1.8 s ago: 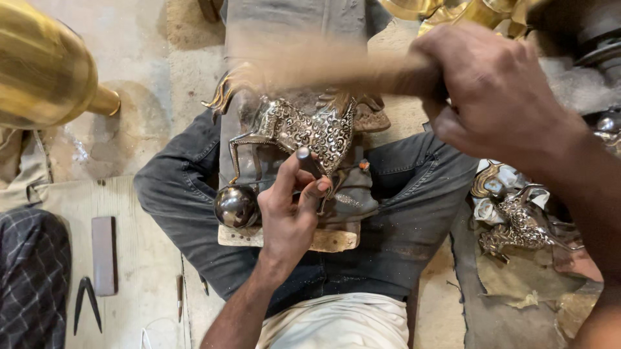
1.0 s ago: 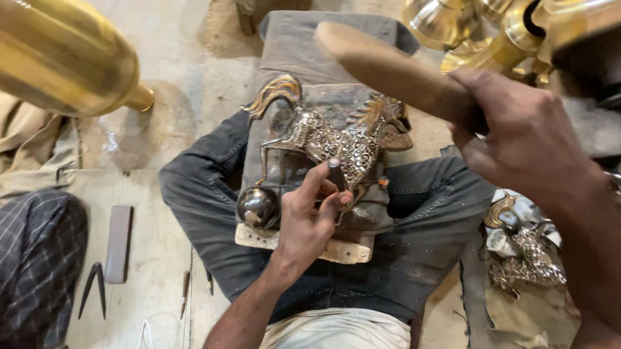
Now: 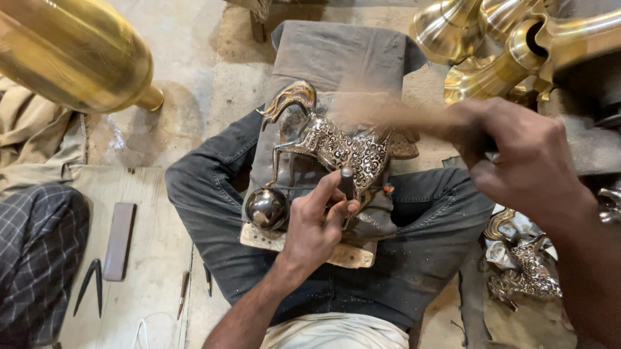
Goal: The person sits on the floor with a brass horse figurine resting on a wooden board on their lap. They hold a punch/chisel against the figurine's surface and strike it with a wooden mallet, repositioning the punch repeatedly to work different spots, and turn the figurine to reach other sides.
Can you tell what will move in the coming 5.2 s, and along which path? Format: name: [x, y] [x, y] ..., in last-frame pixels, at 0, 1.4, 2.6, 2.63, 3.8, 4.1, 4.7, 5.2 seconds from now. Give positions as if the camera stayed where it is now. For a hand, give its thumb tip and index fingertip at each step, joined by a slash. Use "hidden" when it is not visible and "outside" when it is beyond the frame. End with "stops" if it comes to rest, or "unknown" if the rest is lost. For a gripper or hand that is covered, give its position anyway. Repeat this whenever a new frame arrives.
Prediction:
wooden mallet stick: [422, 116] [421, 107] [409, 156] [408, 157] [406, 152] [414, 169] [457, 219] [450, 232]
steel punch: [347, 183] [336, 192] [330, 199] [330, 199] [330, 198] [330, 201] [398, 206] [403, 212]
left hand: [345, 203]/[345, 172] [340, 211]/[339, 177] [339, 211]/[332, 192] [339, 212]/[332, 190] [335, 217]/[334, 189] [335, 219]/[335, 194] [369, 194]/[414, 194] [381, 201]/[415, 199]
right hand: [471, 139]/[457, 106] [457, 149]/[454, 111] [467, 151]/[442, 130] [464, 153]/[445, 127] [463, 168]/[447, 131] [464, 188]/[453, 153] [415, 253]/[441, 246] [424, 278]/[459, 263]

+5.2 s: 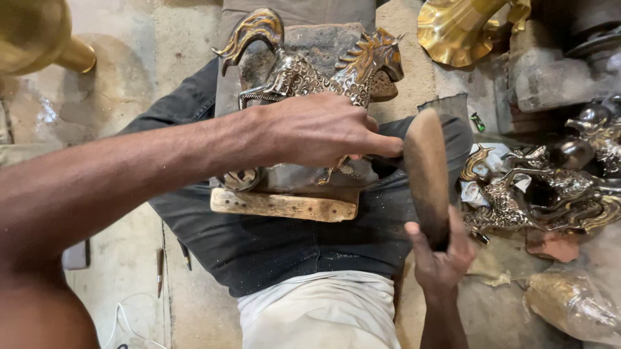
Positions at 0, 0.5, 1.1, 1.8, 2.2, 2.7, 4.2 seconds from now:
wooden mallet stick: [428, 177] [448, 180] [445, 175] [497, 183] [495, 176] [531, 138] [391, 122]
steel punch: [382, 160] [397, 159] [397, 157] [402, 154] [401, 148] [385, 133] hidden
left hand: [359, 151]/[394, 145] [364, 152]/[398, 145] [370, 151]/[399, 143] [372, 146]/[402, 138] [365, 137]/[401, 133] [351, 137]/[390, 122] [337, 133]/[366, 107]
right hand: [404, 225]/[437, 206] [415, 228]/[451, 207] [412, 229]/[446, 207] [438, 227]/[468, 212] [449, 223]/[489, 199] [466, 203]/[513, 180] [430, 196]/[452, 142]

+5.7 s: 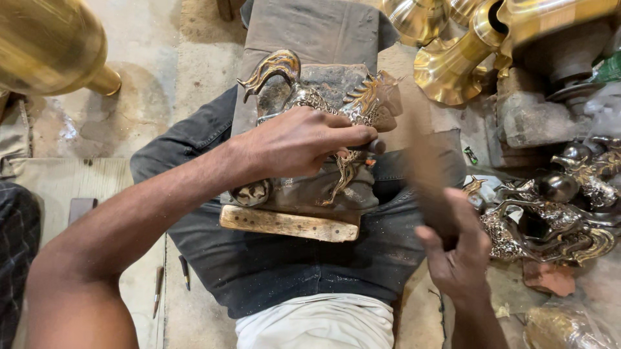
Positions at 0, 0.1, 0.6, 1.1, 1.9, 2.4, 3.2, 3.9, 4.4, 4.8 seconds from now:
wooden mallet stick: [427, 165] [416, 163] [442, 163] [406, 164] [399, 159] [419, 150] [395, 143] [401, 126] [391, 120] [411, 102]
steel punch: [365, 146] [365, 147] [367, 147] [362, 148] [356, 146] [361, 143] [354, 136] [348, 130] [342, 126] [340, 123]
left hand: [339, 156]/[375, 136] [331, 153]/[374, 138] [323, 151]/[376, 136] [323, 152]/[374, 136] [319, 149]/[371, 131] [325, 145]/[369, 129] [323, 140]/[368, 121] [329, 139]/[358, 116] [323, 133]/[357, 112] [318, 132]/[356, 107]
right hand: [419, 228]/[452, 194] [421, 232]/[456, 197] [413, 226]/[451, 201] [404, 231]/[438, 200] [397, 232]/[430, 202] [415, 224]/[451, 196] [412, 212]/[439, 172] [418, 208]/[456, 168] [405, 199]/[435, 158] [410, 193]/[459, 150]

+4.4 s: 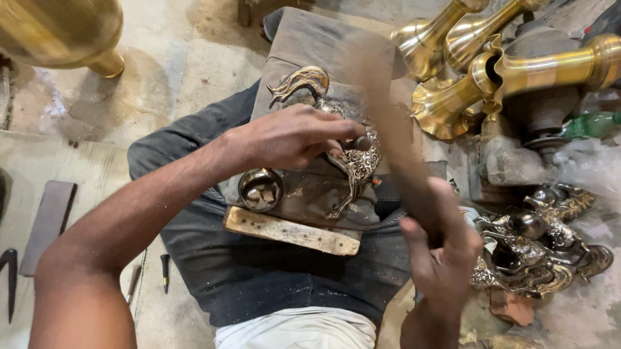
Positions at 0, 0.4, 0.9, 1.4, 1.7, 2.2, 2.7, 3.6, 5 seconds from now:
wooden mallet stick: [400, 145] [422, 132] [378, 143] [387, 152] [423, 151] [383, 157] [389, 158] [386, 137] [381, 92]
steel punch: [353, 144] [352, 141] [344, 139] [346, 142] [354, 140] [344, 139] [343, 137] [342, 131] [320, 110]
left hand: [333, 148]/[370, 134] [328, 146]/[370, 129] [322, 141]/[363, 128] [326, 145]/[362, 130] [330, 144]/[363, 127] [331, 145]/[368, 123] [326, 143]/[363, 124] [317, 139]/[352, 118] [302, 123]/[329, 93]
right hand: [404, 221]/[437, 185] [411, 215]/[461, 181] [392, 217]/[424, 181] [401, 222]/[434, 194] [404, 224]/[448, 199] [385, 225]/[416, 196] [390, 224]/[420, 196] [401, 211]/[431, 176] [411, 167]/[439, 118]

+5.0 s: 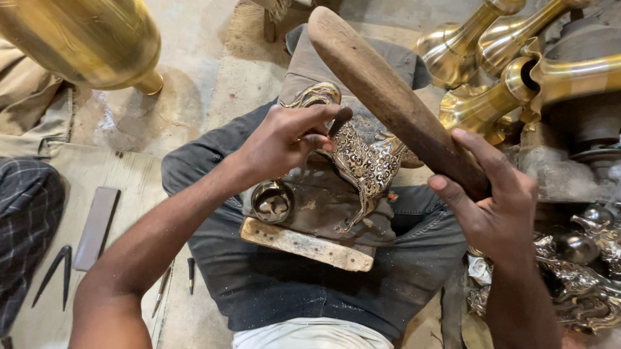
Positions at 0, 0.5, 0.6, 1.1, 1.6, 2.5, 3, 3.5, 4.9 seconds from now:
wooden mallet stick: [398, 105] [392, 81] [372, 122] [381, 103] [385, 81] [401, 80] [373, 114] [388, 105] [431, 110]
steel punch: [338, 123] [334, 124] [327, 132] [330, 124] [328, 122] [334, 123] [331, 129] [334, 125] [359, 113]
left hand: [319, 136]/[346, 107] [321, 140]/[338, 114] [317, 134]/[340, 115] [305, 136]/[333, 114] [302, 135]/[333, 111] [310, 140]/[338, 109] [318, 143]/[342, 109] [313, 143]/[338, 114] [338, 131]/[369, 95]
right hand: [430, 181]/[461, 131] [432, 160]/[448, 110] [420, 175]/[425, 134] [435, 175]/[443, 129] [438, 162]/[449, 106] [441, 156]/[455, 97] [430, 182]/[429, 132] [440, 178]/[444, 128] [454, 115]/[465, 113]

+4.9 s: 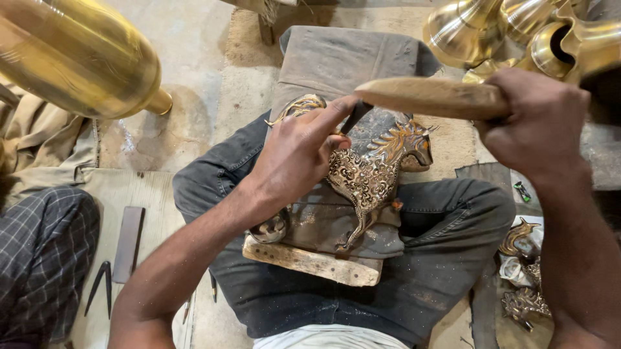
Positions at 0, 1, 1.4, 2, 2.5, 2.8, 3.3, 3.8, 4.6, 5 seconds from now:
wooden mallet stick: [441, 99] [468, 87] [461, 85] [493, 120] [499, 181] [471, 204] [450, 198] [501, 195] [435, 174] [520, 204]
steel punch: [354, 116] [357, 114] [347, 128] [266, 96] [309, 148] [398, 165] [404, 161] [406, 164] stops
left hand: [335, 137]/[362, 97] [327, 136]/[365, 98] [318, 147]/[352, 113] [289, 131]/[270, 90] [327, 185]/[322, 138] [379, 186]/[408, 148] [378, 175]/[421, 144] [382, 175]/[426, 151] stops
right hand: [470, 102]/[481, 99] [469, 135]/[476, 108] [468, 119]/[483, 87] [458, 172]/[481, 158] [439, 210]/[454, 207] [419, 238]/[440, 232] [413, 237]/[439, 229] [439, 210]/[455, 211] [437, 207]/[448, 207] [446, 205]/[453, 213]

